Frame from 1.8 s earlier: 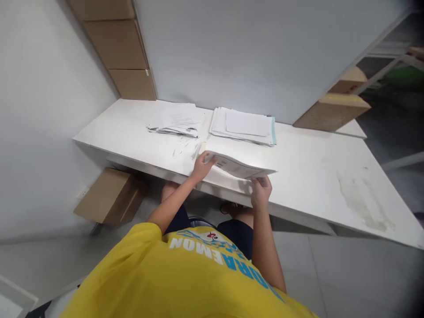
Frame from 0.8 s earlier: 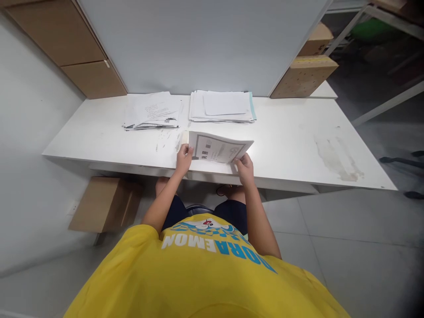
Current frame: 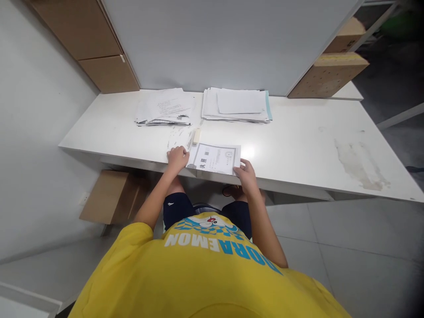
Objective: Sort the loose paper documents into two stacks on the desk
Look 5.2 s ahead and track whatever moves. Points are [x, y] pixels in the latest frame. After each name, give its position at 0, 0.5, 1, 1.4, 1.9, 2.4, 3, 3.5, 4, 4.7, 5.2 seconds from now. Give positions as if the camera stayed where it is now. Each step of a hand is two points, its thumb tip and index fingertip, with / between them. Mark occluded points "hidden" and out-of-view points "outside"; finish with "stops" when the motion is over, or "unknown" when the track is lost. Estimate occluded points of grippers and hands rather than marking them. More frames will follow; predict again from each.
certificate papers with gray border: [215, 159] [216, 162] [215, 160] [215, 161] [215, 161] [215, 162] [214, 163] [215, 163] [245, 125] [233, 106] [233, 106]
left hand: [187, 152]/[186, 154] [190, 148]/[198, 140] [189, 148]/[198, 143] [192, 144]/[197, 146] [192, 146]/[197, 146] [189, 148]/[197, 147] [192, 150]/[197, 144] [192, 149]/[197, 141] [191, 147]/[191, 136] [195, 148]/[196, 136] [179, 131]/[176, 119]
right hand: [233, 167]/[237, 160] [235, 169]/[236, 162] [234, 168]/[235, 163] [235, 168]/[234, 165] [234, 168]/[234, 166] [234, 169]/[233, 166] [234, 169]/[233, 166] [236, 171]/[234, 169] [265, 138]/[268, 135] [256, 111]/[268, 101] [239, 139]/[245, 132]

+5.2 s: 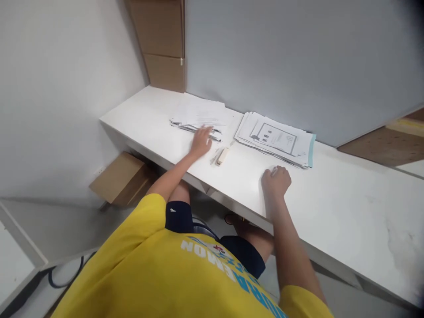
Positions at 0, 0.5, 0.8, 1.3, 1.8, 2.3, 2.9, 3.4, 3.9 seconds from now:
white printed text sheets: [203, 115] [215, 121] [219, 124] [223, 129] [223, 127] [226, 131] stops
left hand: [208, 142]/[210, 130] [209, 133]/[211, 123] [209, 133]/[212, 126] [207, 134]/[213, 128] [208, 135]/[214, 130] [208, 137]/[215, 130] [205, 136]/[214, 135] stops

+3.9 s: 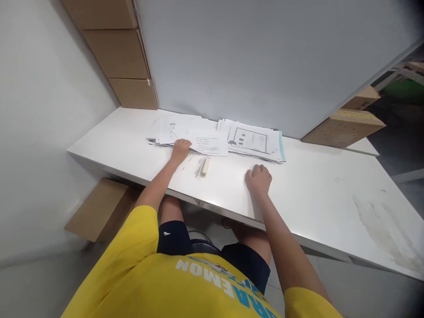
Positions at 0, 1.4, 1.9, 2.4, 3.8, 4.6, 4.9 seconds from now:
white printed text sheets: [203, 141] [231, 206] [253, 216] [230, 214] [231, 200] [242, 190] [244, 195]
left hand: [185, 149]/[193, 147] [205, 215]/[210, 214] [218, 207]/[219, 213] [194, 210]/[204, 203] [210, 206]/[211, 207] [221, 199]/[217, 199] [224, 215]/[223, 217]
right hand: [251, 171]/[252, 167] [277, 205]/[271, 198] [270, 228]/[258, 226] [260, 220]/[249, 215] [243, 219]/[239, 222] [259, 199]/[259, 192] [259, 198]/[261, 191]

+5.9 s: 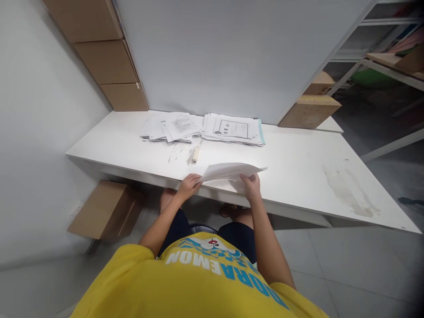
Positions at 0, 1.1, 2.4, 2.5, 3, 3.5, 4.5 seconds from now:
white printed text sheets: [231, 171] [226, 166] [223, 167] [222, 169] [211, 179] [215, 176] [216, 175]
left hand: [201, 182]/[203, 181] [204, 166]/[203, 162] [203, 167]/[203, 164] [199, 167]/[200, 166] [189, 170]/[186, 161] [193, 167]/[193, 162] [190, 166]/[198, 161]
right hand: [240, 174]/[242, 170] [245, 172]/[241, 170] [240, 175]/[238, 172] [240, 175]/[238, 173] [230, 184]/[232, 188] [236, 185]/[236, 186] [236, 183]/[236, 184]

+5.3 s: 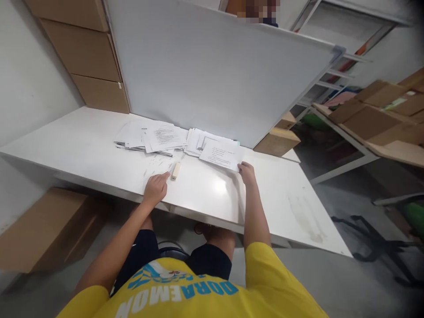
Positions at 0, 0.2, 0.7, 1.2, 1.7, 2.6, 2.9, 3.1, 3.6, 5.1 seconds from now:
white sheets with dense text: [165, 138] [165, 138] [165, 138] [165, 138] [170, 139] [170, 150] [179, 165] [205, 187] [227, 231] [221, 214]
left hand: [165, 182]/[173, 174] [163, 182]/[171, 174] [166, 183]/[171, 177] [163, 156]/[160, 142] [157, 153]/[158, 147] [155, 161]/[158, 159] [164, 193]/[171, 188] [181, 204]/[190, 203] [168, 152]/[168, 141] [160, 140]/[159, 142]
right hand: [238, 164]/[239, 165] [234, 152]/[234, 153] [249, 167]/[250, 161] [247, 195]/[245, 191] [246, 195]/[243, 191] [247, 192]/[243, 190] [202, 198]/[198, 191] [200, 197]/[196, 191] [212, 231]/[221, 221] [209, 217]/[213, 208]

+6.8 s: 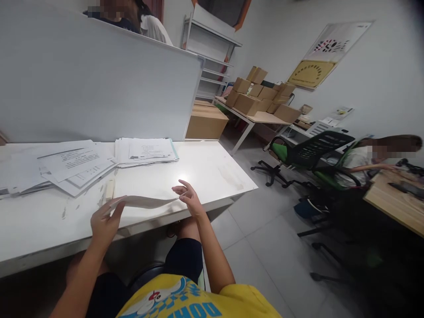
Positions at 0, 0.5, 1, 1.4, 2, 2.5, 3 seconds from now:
white sheets with dense text: [142, 202] [151, 197] [140, 221] [145, 220] [147, 214] [163, 181] [154, 156]
left hand: [123, 202]/[120, 200] [136, 208]/[125, 203] [85, 226]/[74, 220] [112, 211]/[116, 198] [112, 214]/[122, 202] [110, 213]/[112, 196] [115, 212]/[111, 198]
right hand: [178, 196]/[177, 181] [172, 204]/[170, 198] [165, 224]/[164, 221] [165, 218]/[164, 214] [165, 215]/[165, 212] [178, 189]/[178, 186] [162, 154]/[165, 151]

